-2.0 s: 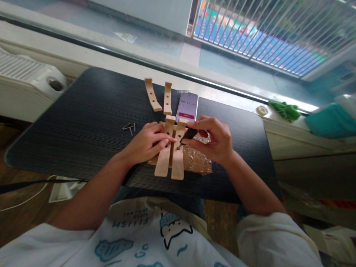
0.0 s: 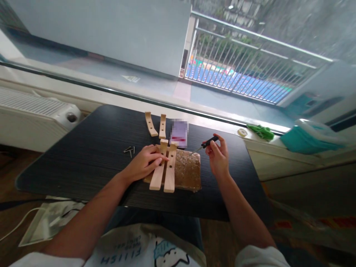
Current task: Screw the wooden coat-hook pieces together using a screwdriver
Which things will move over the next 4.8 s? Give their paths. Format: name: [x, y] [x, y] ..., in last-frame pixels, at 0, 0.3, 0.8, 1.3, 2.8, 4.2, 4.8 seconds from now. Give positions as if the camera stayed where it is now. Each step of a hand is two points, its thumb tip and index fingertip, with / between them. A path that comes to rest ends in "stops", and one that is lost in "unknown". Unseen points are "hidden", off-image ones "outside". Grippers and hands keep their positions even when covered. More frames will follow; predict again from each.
black-handled screwdriver: [206, 144] [206, 145] [207, 144] [208, 144] [209, 142] [209, 159] [196, 178]
curved wooden coat hook: [150, 125] [150, 125] [150, 125] [150, 125] [152, 123] [185, 161] [183, 163]
left hand: [162, 158]/[169, 160] [161, 158]/[166, 162] [147, 141]/[149, 141] [144, 122]/[143, 121] [148, 111]/[147, 109] [182, 137]/[181, 137] [179, 140]/[181, 141]
right hand: [211, 141]/[214, 135] [211, 141]/[214, 136] [213, 141]/[216, 136] [214, 140]/[216, 136] [213, 139]/[217, 136] [212, 153]/[211, 145] [184, 193]/[184, 177]

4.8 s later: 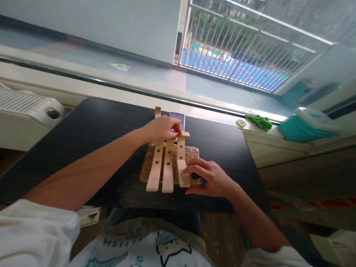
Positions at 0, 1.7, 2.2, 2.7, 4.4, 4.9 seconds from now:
curved wooden coat hook: [181, 159] [179, 166] [179, 166] [179, 164] [179, 167] [179, 168]
left hand: [176, 135]/[178, 136] [181, 136]/[174, 142] [180, 136]/[176, 143] [180, 137]/[180, 144] [180, 136]/[175, 144] unknown
right hand: [184, 192]/[183, 174] [182, 201]/[178, 169] [182, 202]/[178, 167] [182, 202]/[179, 167] [182, 199]/[179, 168] [181, 199]/[179, 168]

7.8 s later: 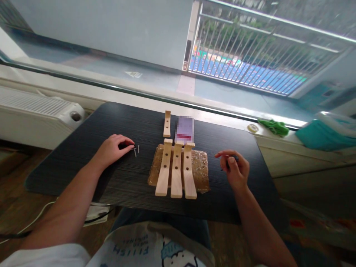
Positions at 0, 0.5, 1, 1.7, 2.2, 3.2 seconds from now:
black-handled screwdriver: [228, 164] [213, 168] [207, 175] stops
left hand: [135, 147]/[134, 147] [132, 143]/[132, 143] [129, 139]/[128, 137] stops
right hand: [229, 156]/[219, 155] [204, 167]/[199, 163] [203, 172]/[189, 164] [203, 174]/[187, 167] stops

